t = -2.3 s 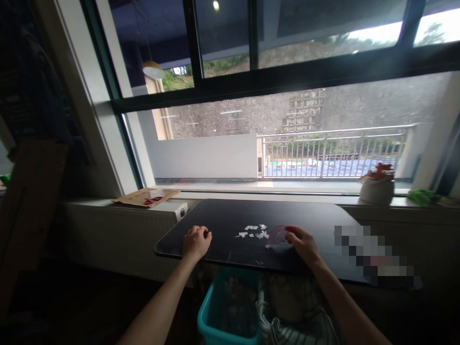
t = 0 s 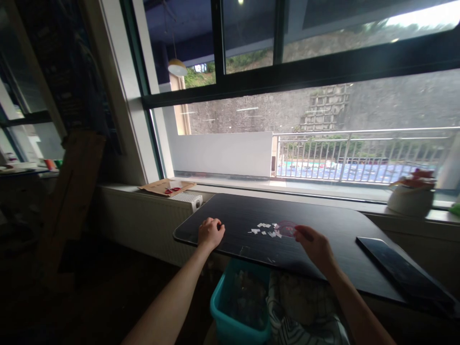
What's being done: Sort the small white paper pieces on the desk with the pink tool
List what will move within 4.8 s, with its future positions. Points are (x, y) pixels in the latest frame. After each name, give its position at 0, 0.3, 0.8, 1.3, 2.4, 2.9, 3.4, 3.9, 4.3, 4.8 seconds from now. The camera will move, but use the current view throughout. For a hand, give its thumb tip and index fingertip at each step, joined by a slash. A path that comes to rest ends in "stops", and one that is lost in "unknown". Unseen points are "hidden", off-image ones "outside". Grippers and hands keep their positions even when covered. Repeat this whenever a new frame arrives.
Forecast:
pink translucent protractor: (288, 230) (289, 231) (281, 235) (292, 229) (295, 246) (296, 248) (284, 229) (285, 231) (281, 233) (290, 228)
right hand: (294, 234)/(292, 231) (299, 233)/(296, 229) (291, 236)/(286, 233) (302, 231)/(297, 226) (304, 237)/(297, 237) (304, 237)/(296, 237) (294, 227)/(290, 223) (293, 230)/(289, 225) (292, 229)/(287, 226) (297, 229)/(293, 226)

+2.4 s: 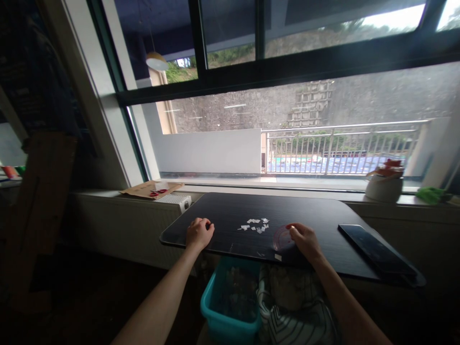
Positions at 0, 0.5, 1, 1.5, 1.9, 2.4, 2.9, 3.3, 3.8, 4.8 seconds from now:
pink translucent protractor: (283, 239) (284, 241) (273, 223) (273, 225) (270, 227) (278, 222) (285, 237) (290, 246) (289, 243) (258, 238)
right hand: (291, 230)/(284, 230) (291, 230)/(284, 231) (282, 221)/(279, 218) (281, 224)/(278, 219) (280, 223)/(276, 220) (285, 222)/(281, 220) (295, 232)/(290, 230) (300, 241)/(295, 239) (298, 242)/(293, 238) (268, 238)/(265, 235)

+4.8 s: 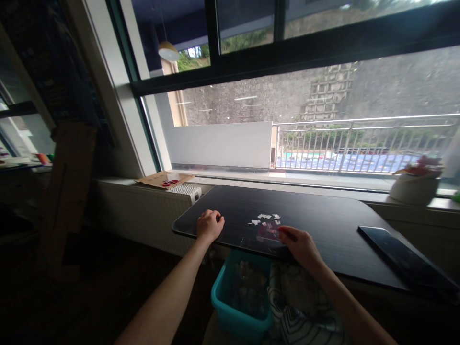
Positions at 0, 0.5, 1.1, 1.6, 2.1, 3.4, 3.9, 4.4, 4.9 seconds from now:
pink translucent protractor: (269, 233) (267, 242) (285, 215) (280, 218) (278, 232) (278, 223) (289, 217) (291, 215) (268, 207)
right hand: (280, 234)/(276, 230) (279, 241)/(275, 238) (293, 217)/(289, 214) (290, 218)/(286, 216) (287, 230)/(282, 228) (289, 225)/(285, 222) (297, 213)/(293, 212) (299, 215)/(294, 213) (276, 207)/(273, 208)

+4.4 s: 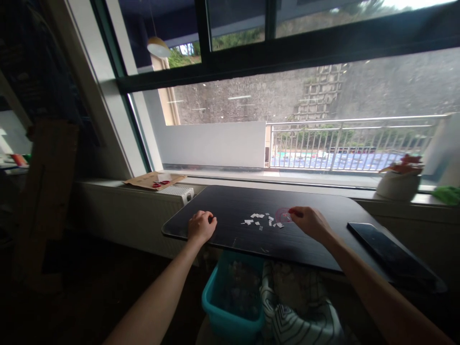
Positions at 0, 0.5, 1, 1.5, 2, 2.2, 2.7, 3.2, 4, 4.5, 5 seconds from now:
pink translucent protractor: (283, 216) (260, 208) (257, 210) (270, 205) (268, 208) (252, 209) (239, 222) (270, 215) (291, 234) (307, 235) (295, 234)
pile of small white paper pieces: (261, 220) (261, 220) (259, 221) (270, 222) (269, 224) (269, 224) (273, 226) (276, 227) (284, 235) stops
right hand: (291, 215)/(286, 213) (269, 208)/(266, 208) (266, 210)/(262, 210) (280, 205)/(276, 205) (276, 209)/(273, 210) (264, 209)/(258, 210) (252, 214)/(245, 217) (281, 215)/(273, 217) (306, 236)/(299, 232) (320, 239)/(313, 235) (306, 237)/(300, 232)

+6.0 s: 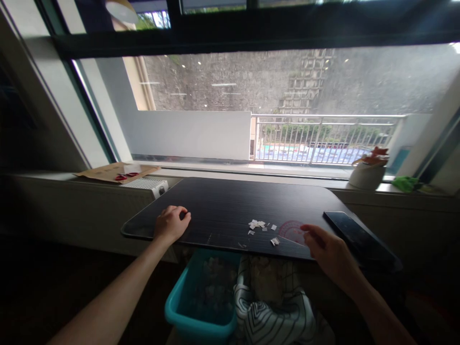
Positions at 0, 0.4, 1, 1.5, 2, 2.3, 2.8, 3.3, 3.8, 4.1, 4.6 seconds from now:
pink translucent protractor: (292, 232) (290, 237) (290, 239) (287, 243) (273, 230) (271, 223) (271, 223) (277, 228) (275, 226) (266, 235) (265, 238)
right hand: (304, 235)/(298, 230) (303, 240)/(297, 235) (304, 240)/(298, 237) (302, 243)/(295, 239) (283, 231)/(278, 227) (278, 224)/(273, 220) (280, 224)/(274, 220) (284, 227)/(278, 222) (284, 226)/(279, 222) (276, 234)/(272, 229) (272, 243)/(267, 235)

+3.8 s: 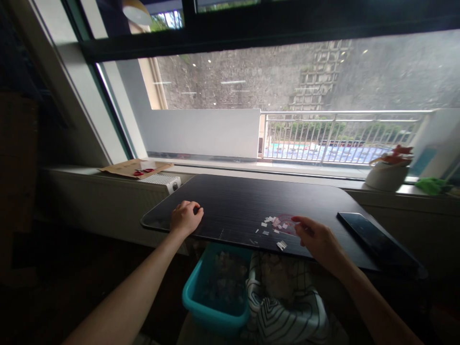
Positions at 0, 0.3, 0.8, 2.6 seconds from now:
pink translucent protractor: (285, 224) (276, 233) (275, 236) (299, 234)
right hand: (296, 225)/(291, 220) (288, 232)/(284, 227) (284, 240)/(279, 233) (363, 234)/(380, 223)

